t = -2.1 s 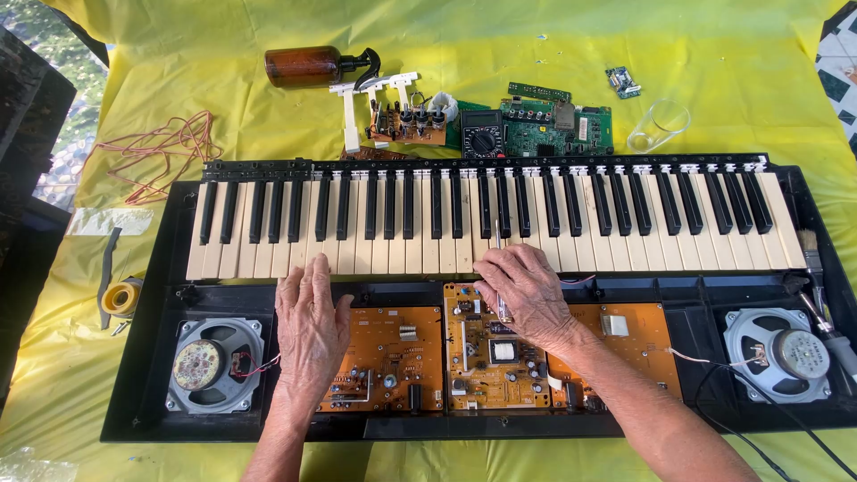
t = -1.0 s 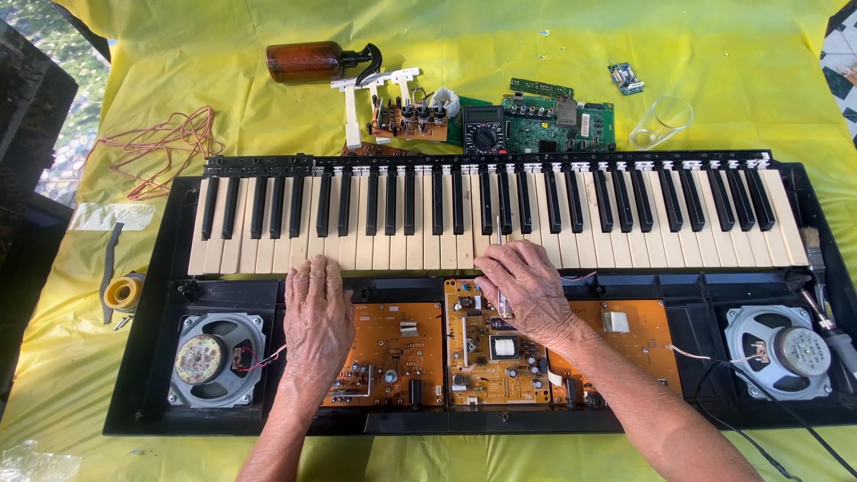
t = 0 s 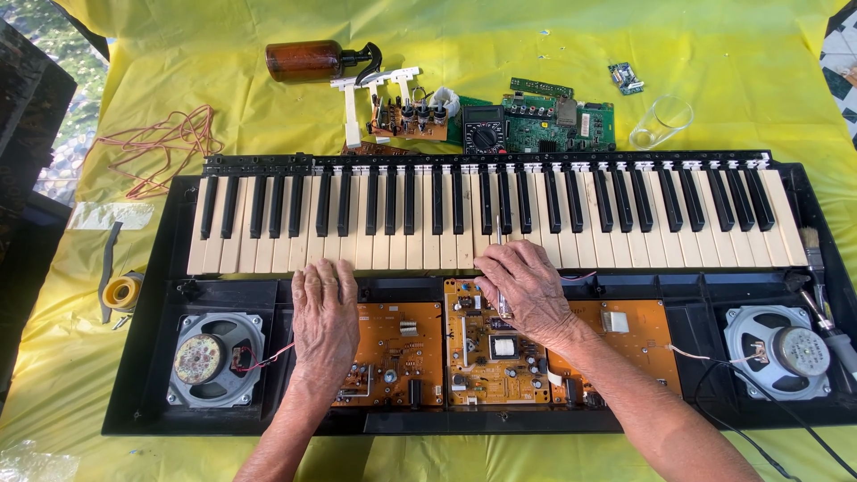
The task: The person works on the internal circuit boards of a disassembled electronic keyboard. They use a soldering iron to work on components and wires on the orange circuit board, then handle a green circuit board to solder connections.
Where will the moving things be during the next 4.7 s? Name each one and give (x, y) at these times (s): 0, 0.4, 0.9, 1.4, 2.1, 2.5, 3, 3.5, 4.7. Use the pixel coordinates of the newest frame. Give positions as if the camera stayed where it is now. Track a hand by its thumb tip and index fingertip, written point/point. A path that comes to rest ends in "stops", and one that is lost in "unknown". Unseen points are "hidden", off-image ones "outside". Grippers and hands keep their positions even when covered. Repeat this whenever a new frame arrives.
clear-handled tester screwdriver: (501, 273) (503, 272) (499, 271) (500, 270) (497, 270) (498, 270) (499, 268) (503, 267) (538, 258)
left hand: (344, 297)/(341, 261) (353, 289)/(343, 262) (367, 296)/(367, 262) (371, 298)/(374, 259) (378, 301)/(398, 259) (403, 284)/(414, 260) (429, 279)/(442, 258) (442, 278)/(460, 256) (460, 281)/(485, 254)
right hand: (478, 274)/(479, 267) (478, 274)/(479, 265) (476, 274)/(477, 265) (477, 274)/(478, 265) (475, 275)/(476, 266) (475, 273)/(477, 265) (474, 272)/(479, 265) (480, 270)/(479, 263) (517, 252)/(512, 238)

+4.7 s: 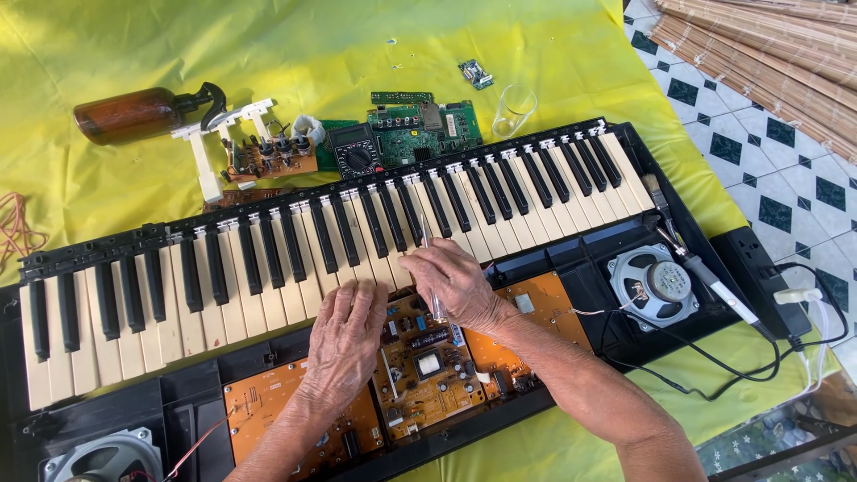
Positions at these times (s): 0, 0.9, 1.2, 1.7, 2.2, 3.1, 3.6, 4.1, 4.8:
clear-handled tester screwdriver: (433, 270) (441, 248) (453, 246) (451, 249) (445, 254) (433, 262) stops
left hand: (364, 315)/(381, 281) (361, 316)/(384, 283) (356, 321)/(384, 282) (349, 321)/(386, 284) (360, 319)/(384, 292) (356, 322)/(375, 292) (352, 317)/(364, 311) (353, 320)/(362, 324) (356, 321)/(364, 323)
right hand: (412, 270)/(402, 258) (428, 239)/(424, 227) (430, 237)/(428, 223) (430, 238)/(430, 230) (427, 245)/(423, 234) (408, 260)/(415, 237) (408, 254)/(410, 237) (413, 250)/(409, 242) (413, 251)/(412, 249)

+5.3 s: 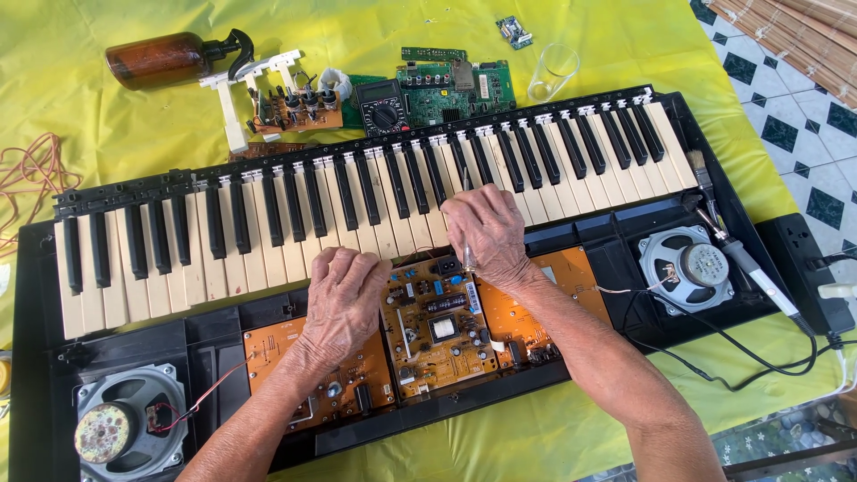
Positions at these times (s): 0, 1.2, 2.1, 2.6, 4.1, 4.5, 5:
clear-handled tester screwdriver: (467, 226) (461, 229) (461, 228) (457, 233) (561, 337) (609, 304) (587, 320)
left hand: (373, 273)/(385, 270) (362, 273)/(374, 259) (358, 267)/(372, 260) (353, 264)/(372, 264) (407, 356)/(419, 334) (450, 393)/(466, 375) (470, 399)/(471, 368)
right hand: (449, 212)/(445, 211) (443, 214)/(439, 218) (443, 213)/(439, 219) (441, 215)/(437, 221) (603, 309)/(565, 309) (664, 325)/(622, 312) (574, 315)/(570, 305)

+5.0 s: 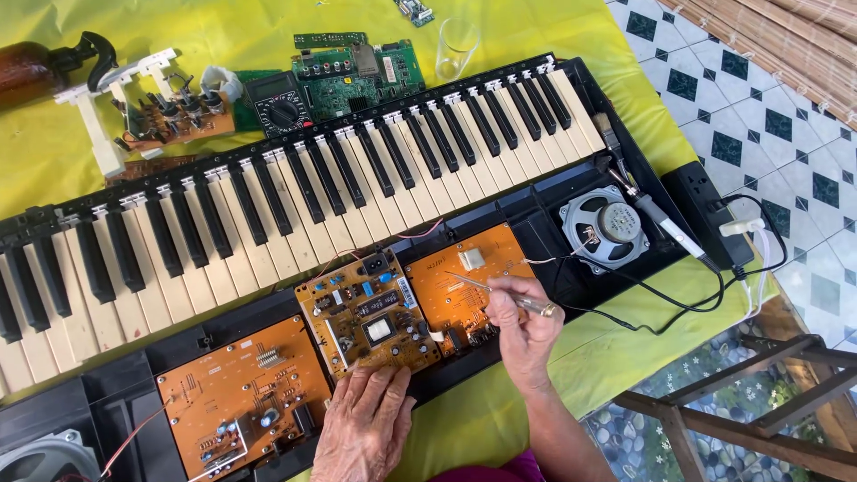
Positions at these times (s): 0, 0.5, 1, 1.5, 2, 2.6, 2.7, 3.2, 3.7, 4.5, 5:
clear-handled tester screwdriver: (512, 297) (502, 301) (504, 293) (482, 306) (414, 284) (430, 253) (429, 254) (417, 270) (406, 296) (437, 242) (434, 254)
right hand: (498, 295)/(494, 284) (483, 293)/(485, 294) (487, 290)/(485, 281) (463, 308)/(474, 292) (398, 290)/(409, 275) (415, 255)/(423, 250) (413, 256)/(421, 249) (395, 279)/(408, 264) (382, 295)/(400, 284) (421, 243)/(429, 236) (414, 252)/(421, 252)

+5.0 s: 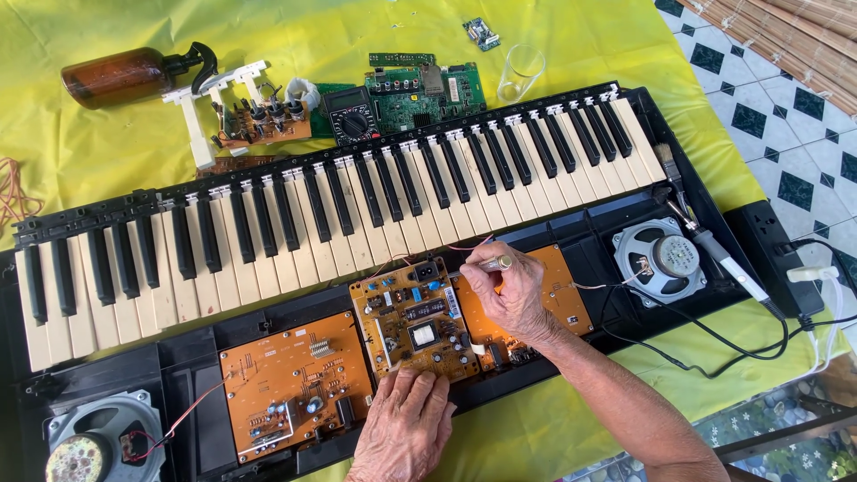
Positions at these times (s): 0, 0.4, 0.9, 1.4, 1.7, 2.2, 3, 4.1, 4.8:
clear-handled tester screwdriver: (485, 266) (480, 273) (466, 284) (460, 289) (478, 282) (447, 318) (398, 303) (368, 271) (439, 336)
left hand: (452, 401)/(446, 376) (452, 401)/(446, 376) (452, 403)/(446, 377) (452, 402)/(446, 377) (452, 402)/(446, 377) (413, 382)/(399, 356) (412, 385)/(397, 357) (409, 387)/(396, 359) (406, 385)/(398, 368)
right hand: (465, 263)/(473, 263) (461, 272)/(469, 271) (446, 284)/(459, 278) (441, 291)/(457, 282) (462, 284)/(469, 277) (428, 324)/(438, 311) (384, 315)/(408, 302) (352, 285)/(380, 277) (424, 340)/(432, 339)

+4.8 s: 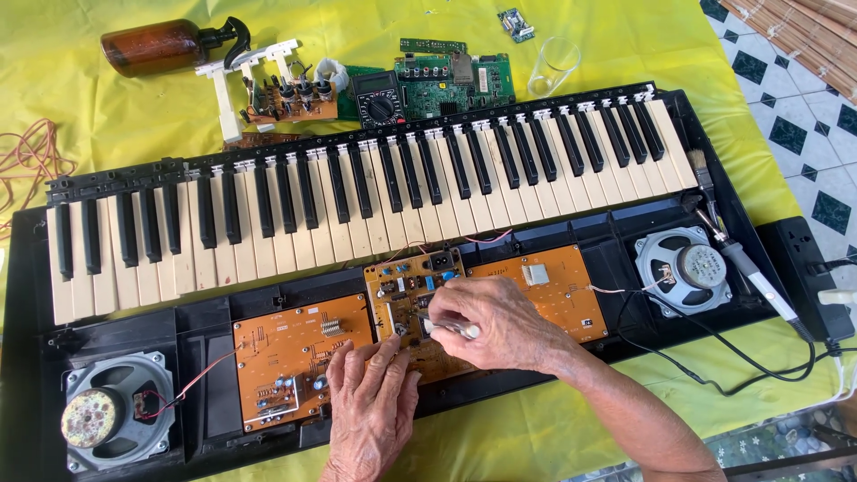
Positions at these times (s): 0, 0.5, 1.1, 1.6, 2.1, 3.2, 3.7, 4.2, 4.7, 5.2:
clear-handled tester screwdriver: (451, 324) (462, 322) (460, 321) (455, 335) (458, 330) (456, 320) (448, 314) (452, 309) (456, 307) (453, 326)
left hand: (414, 370)/(408, 353) (413, 370)/(407, 354) (415, 370)/(405, 351) (436, 386)/(411, 327) (431, 391)/(410, 328) (429, 387)/(413, 327) (428, 391)/(411, 330) (426, 396)/(410, 327) (419, 393)/(390, 338) (404, 385)/(381, 346)
right hand: (435, 327)/(444, 326) (435, 321)/(453, 320) (435, 317)/(452, 322) (433, 333)/(451, 339) (437, 330)/(451, 332) (434, 320)/(446, 327) (433, 325)/(429, 316) (436, 321)/(432, 305) (438, 312)/(443, 302) (433, 338)/(436, 326)

